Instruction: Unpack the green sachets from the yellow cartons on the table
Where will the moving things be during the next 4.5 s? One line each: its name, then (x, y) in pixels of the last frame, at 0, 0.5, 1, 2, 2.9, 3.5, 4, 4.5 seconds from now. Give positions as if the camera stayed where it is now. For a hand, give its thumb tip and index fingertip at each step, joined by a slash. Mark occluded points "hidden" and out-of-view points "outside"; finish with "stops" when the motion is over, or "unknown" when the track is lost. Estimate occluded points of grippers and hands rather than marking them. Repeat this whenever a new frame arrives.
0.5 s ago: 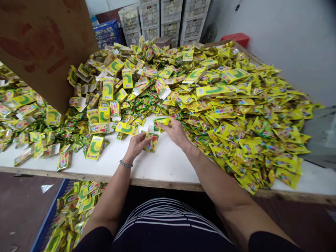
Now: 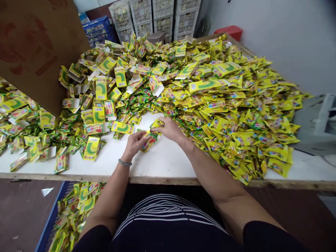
yellow carton: (149, 141) (147, 142) (144, 144) (145, 142) (145, 143) (143, 142) (145, 142) (141, 143)
bunch of yellow and green sachets: (157, 125) (154, 127) (151, 130) (148, 129) hidden hidden hidden hidden
left hand: (151, 137)/(149, 133) (148, 134)/(148, 132) (148, 140)/(148, 135) (148, 137)/(147, 130) (145, 134)/(143, 126) (143, 133)/(141, 128) (144, 133)/(141, 129) (140, 132)/(140, 128)
right hand: (152, 129)/(157, 127) (149, 126)/(153, 127) (149, 132)/(153, 131) (149, 128)/(152, 130) (143, 134)/(145, 135) (145, 131)/(146, 128) (146, 131)/(146, 132) (145, 136)/(141, 133)

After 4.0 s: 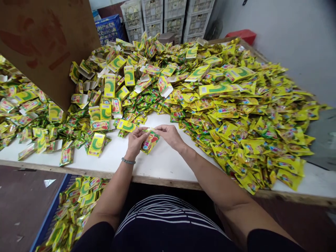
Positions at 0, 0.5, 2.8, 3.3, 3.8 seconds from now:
bunch of yellow and green sachets: hidden hidden hidden (164, 149) (157, 145)
left hand: (150, 132)/(147, 129) (147, 131)/(146, 128) (144, 166)/(136, 158) (142, 162)/(136, 156) (141, 160)/(138, 151)
right hand: (152, 131)/(152, 131) (151, 135)/(146, 132) (194, 156)/(188, 149) (164, 142)/(162, 139) (156, 148)/(152, 143)

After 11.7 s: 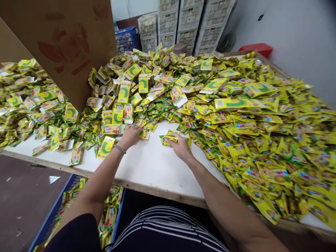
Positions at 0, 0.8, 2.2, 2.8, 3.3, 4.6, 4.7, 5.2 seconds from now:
yellow carton: (142, 133) (159, 152) (159, 150) (155, 149) (156, 150) (152, 152) (153, 152) hidden
left hand: (140, 139)/(143, 131) (163, 146)/(162, 144) (161, 143)/(157, 134) (158, 141)/(154, 136) (157, 141)/(154, 136) (155, 140)/(154, 138) (155, 140)/(154, 138) (102, 172)/(99, 166)
right hand: (164, 138)/(166, 138) (164, 142)/(167, 139) (161, 139)/(163, 137) (160, 142)/(158, 138) (162, 138)/(161, 141) (158, 145)/(153, 139) (157, 145)/(154, 137) (144, 170)/(141, 161)

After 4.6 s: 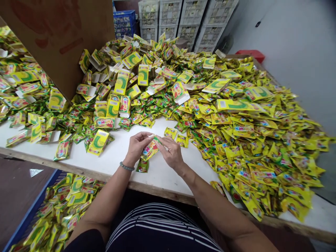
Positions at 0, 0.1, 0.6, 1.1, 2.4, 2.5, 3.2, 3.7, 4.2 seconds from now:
yellow carton: (99, 142) (99, 142) (99, 142) (129, 145) (156, 142) (158, 142) (158, 152) (155, 150) (152, 149)
green sachet: (143, 165) (143, 165) (143, 167) (158, 148) (169, 134) (171, 133) (167, 138) hidden hidden
left hand: (154, 138)/(152, 135) (155, 138)/(153, 135) (93, 170)/(90, 162) (130, 141)/(124, 135) (154, 141)/(151, 138) (155, 141)/(153, 139) (161, 152)/(159, 145) (159, 146)/(157, 142) (157, 141)/(153, 135)
right hand: (157, 143)/(152, 136) (156, 142)/(153, 134) (139, 167)/(137, 158) (157, 146)/(158, 147) (171, 135)/(172, 134) (171, 133)/(172, 133) (165, 143)/(165, 139) (162, 137)/(161, 137) (157, 140)/(156, 138)

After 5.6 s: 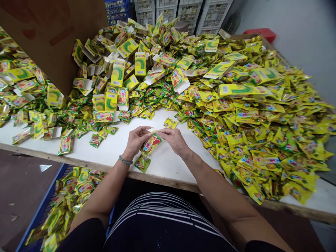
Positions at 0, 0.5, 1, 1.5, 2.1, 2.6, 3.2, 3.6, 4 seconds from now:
yellow carton: (151, 144) (142, 146) hidden hidden hidden hidden hidden hidden hidden
yellow carton: (103, 116) (103, 116) (103, 116) (103, 116) (103, 116) (103, 116) (105, 120) (145, 138) (153, 144)
yellow sachet: (171, 123) (171, 123) (171, 123) (157, 127) (159, 137) (158, 141) (146, 151) (168, 126) (166, 133)
left hand: (153, 134)/(151, 128) (145, 135)/(146, 134) (120, 155)/(119, 153) (158, 126)/(153, 125) (158, 130)/(153, 135) (160, 134)/(155, 137) (109, 125)/(108, 115) (148, 131)/(146, 127) (159, 138)/(157, 134)
right hand: (156, 132)/(154, 133) (155, 131)/(151, 129) (168, 125)/(164, 121) (169, 125)/(171, 118) (157, 137)/(159, 132) (153, 139)/(153, 134) (147, 153)/(144, 152) (163, 126)/(164, 124) (161, 135)/(160, 132)

